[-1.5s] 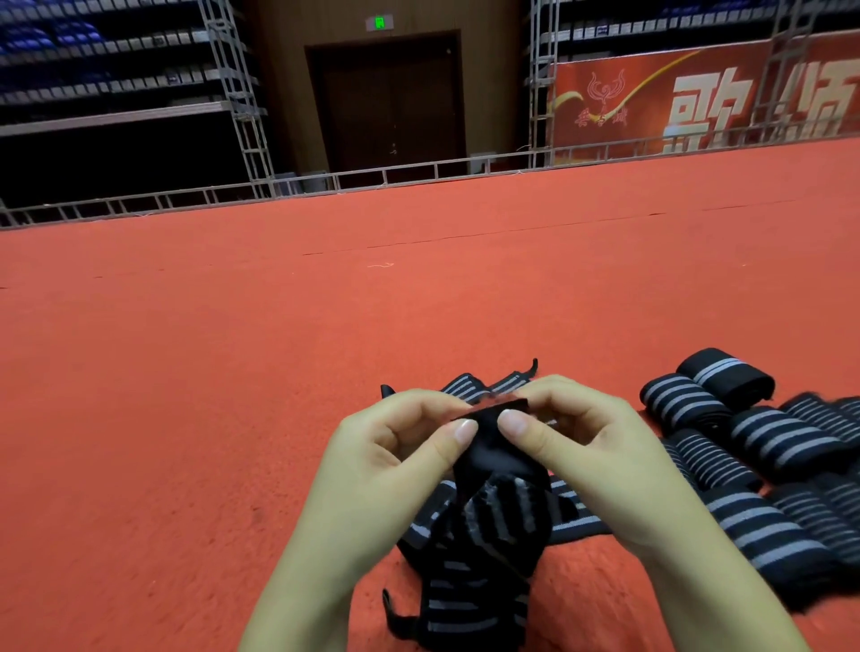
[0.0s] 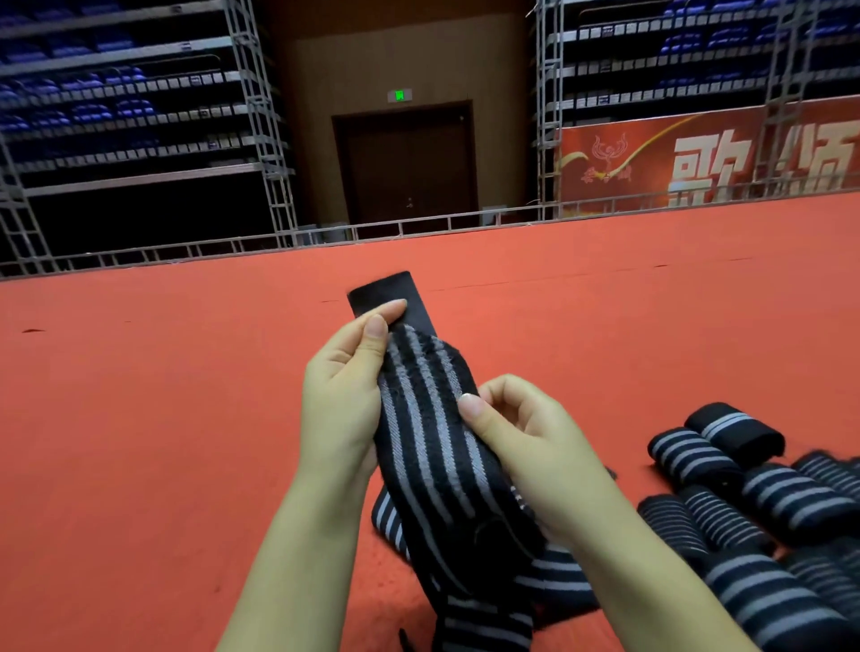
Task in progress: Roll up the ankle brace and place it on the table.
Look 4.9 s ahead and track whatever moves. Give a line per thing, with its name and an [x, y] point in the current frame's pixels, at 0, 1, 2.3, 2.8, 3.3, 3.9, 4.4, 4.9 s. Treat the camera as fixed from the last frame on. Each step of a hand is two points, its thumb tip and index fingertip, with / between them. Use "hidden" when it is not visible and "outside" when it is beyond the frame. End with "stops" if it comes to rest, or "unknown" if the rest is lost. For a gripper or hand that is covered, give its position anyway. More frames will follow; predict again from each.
black ankle brace with grey stripes: [441, 450] [475, 453] [481, 445] [481, 460] [477, 530] [493, 564] [494, 574] [494, 589]
left hand: [385, 316]/[408, 304] [459, 385]/[451, 315] [466, 492]/[410, 406] [432, 444]/[427, 428] [460, 451]/[398, 376] [431, 456]/[458, 446] [473, 434]/[470, 409] [464, 497]/[471, 459]
right hand: [453, 396]/[469, 426] [485, 321]/[505, 309] [493, 355]/[509, 312] [492, 382]/[551, 329] [523, 451]/[537, 427] [486, 511]/[513, 421] [488, 481]/[480, 456] [516, 510]/[487, 462]

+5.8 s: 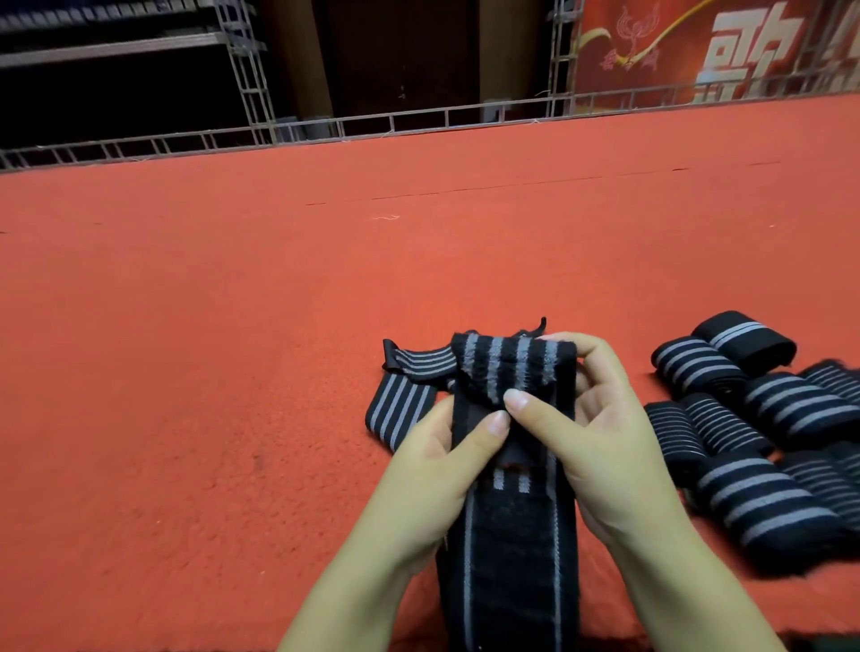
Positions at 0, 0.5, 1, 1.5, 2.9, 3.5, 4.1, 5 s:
black ankle brace with grey stripes: [511, 470] [504, 472] [502, 465] [496, 465] [506, 458] [515, 459] [538, 431] [500, 451]
right hand: [510, 401]/[531, 353] [517, 417]/[499, 373] [537, 375]/[503, 355] [516, 415]/[513, 390] [551, 419]/[526, 370] [501, 424]/[510, 377] [522, 399]/[577, 344] [522, 422]/[501, 381]

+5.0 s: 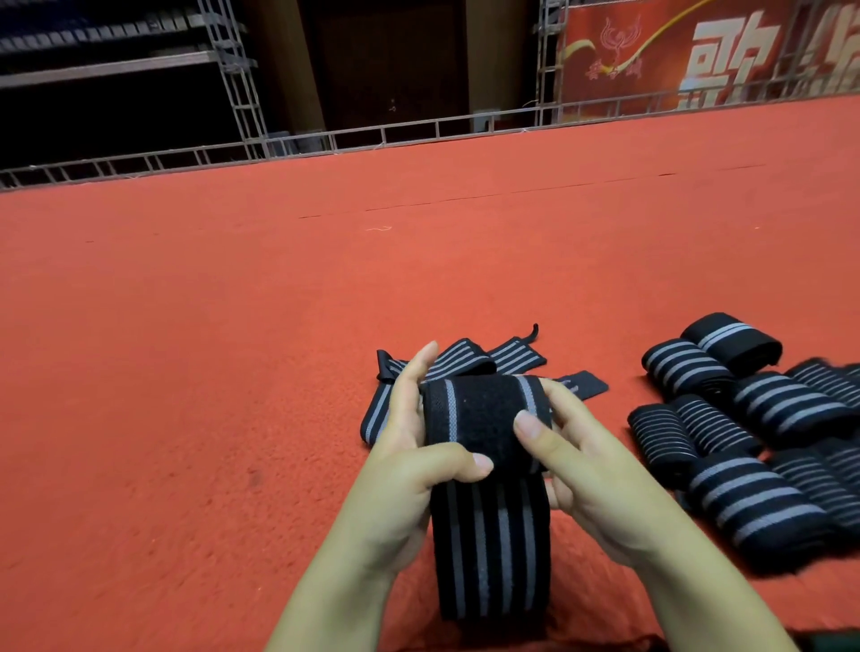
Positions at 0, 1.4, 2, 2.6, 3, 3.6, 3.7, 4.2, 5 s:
black ankle brace with grey stripes: [489, 457] [488, 446] [474, 448] [521, 397] [494, 412] [547, 417] [582, 402] [622, 332] [622, 339]
left hand: [477, 479]/[459, 348] [461, 399]/[470, 367] [446, 456]/[465, 355] [491, 455]/[482, 381] [455, 380]/[493, 381] [544, 409]/[508, 363] [560, 406]/[538, 372] [619, 331]/[614, 327] [642, 323]/[594, 329]
right hand: [508, 429]/[489, 389] [530, 459]/[508, 411] [491, 446]/[483, 386] [520, 431]/[561, 346] [528, 454]/[518, 389] [574, 436]/[561, 393] [604, 426]/[604, 382] [688, 372]/[701, 334] [669, 369]/[678, 339]

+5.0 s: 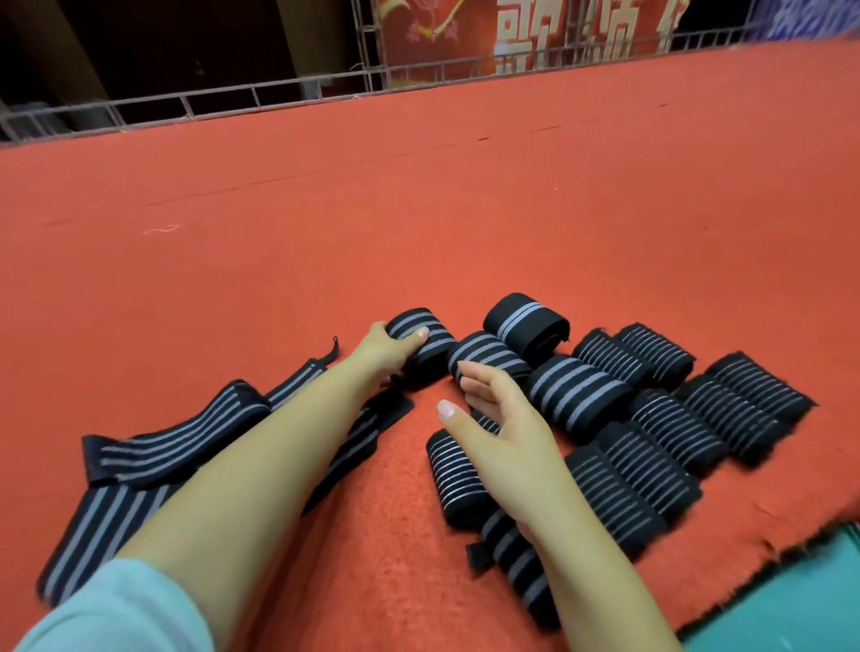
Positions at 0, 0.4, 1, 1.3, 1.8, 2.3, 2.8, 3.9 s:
black ankle brace with grey stripes: [181, 450] [259, 483] [237, 500] [211, 520] [184, 579] [239, 536] [204, 558] [131, 628]
left hand: [438, 323]/[401, 332] [284, 405]/[252, 368] [131, 509]/[124, 465] [73, 547]/[81, 456] outside/[116, 616] [154, 538]/[115, 577] [39, 556]/outside outside
right hand: [439, 403]/[450, 357] [307, 480]/[322, 427] [365, 427]/[379, 400] [281, 426]/[276, 394] [191, 522]/[144, 536] [214, 504]/[187, 518] [215, 506]/[204, 509] outside

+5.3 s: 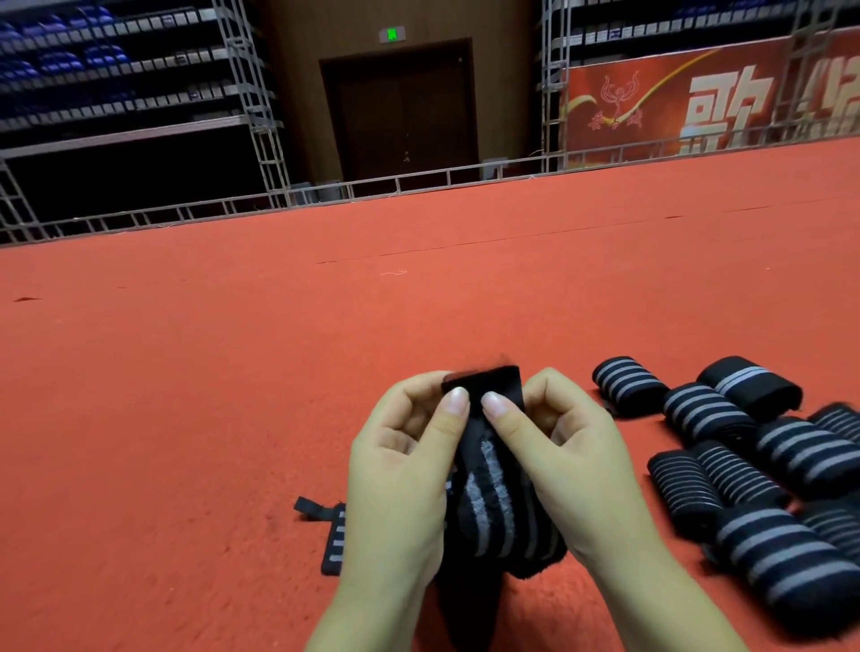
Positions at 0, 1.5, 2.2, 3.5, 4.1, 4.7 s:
black ankle brace with grey stripes: [494, 497] [467, 354] [457, 456] [486, 501] [496, 511] [504, 485]
left hand: [467, 397]/[472, 378] [470, 392]/[448, 340] [397, 300]/[420, 302] [462, 402]/[474, 375] [492, 430]/[470, 394] [521, 441]/[499, 393]
right hand: [488, 402]/[512, 432] [490, 201]/[477, 186] [447, 412]/[425, 410] [495, 433]/[462, 380] [503, 408]/[487, 354] [490, 402]/[545, 340]

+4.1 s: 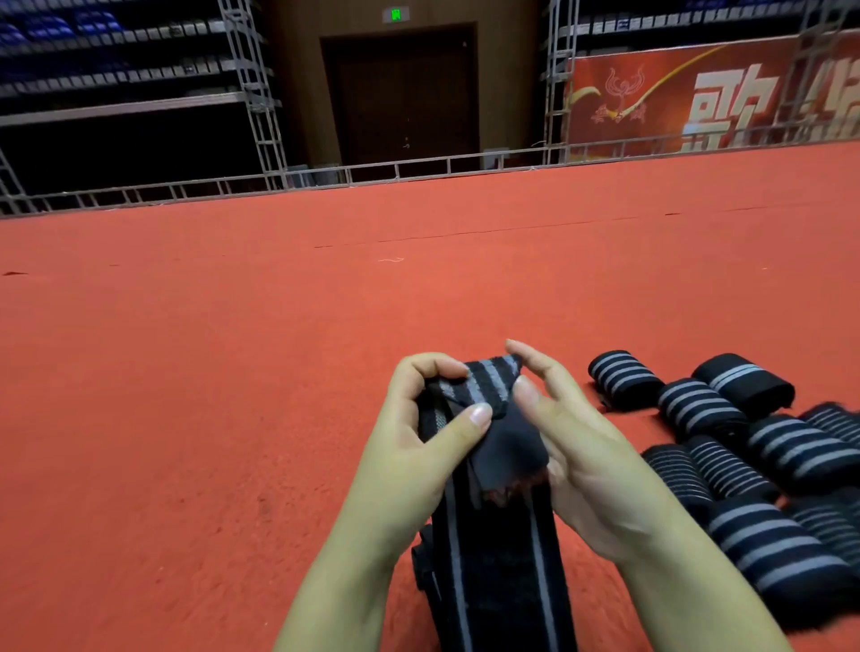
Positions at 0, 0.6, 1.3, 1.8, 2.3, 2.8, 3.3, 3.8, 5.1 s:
black ankle brace with grey stripes: [497, 497] [506, 472] [503, 482] [504, 488] [510, 479] [521, 429] [506, 451] [504, 446] [511, 441]
left hand: [495, 417]/[474, 380] [524, 428]/[503, 380] [474, 381]/[523, 400] [485, 425]/[474, 364] [504, 437]/[457, 339] [542, 410]/[499, 345] [487, 394]/[472, 343] [492, 394]/[457, 317] [487, 400]/[478, 359]
right hand: [508, 395]/[492, 341] [494, 389]/[553, 327] [513, 410]/[503, 378] [521, 399]/[492, 399] [529, 421]/[525, 386] [530, 373]/[544, 312] [544, 439]/[507, 398] [520, 399]/[502, 375] [513, 441]/[505, 410]

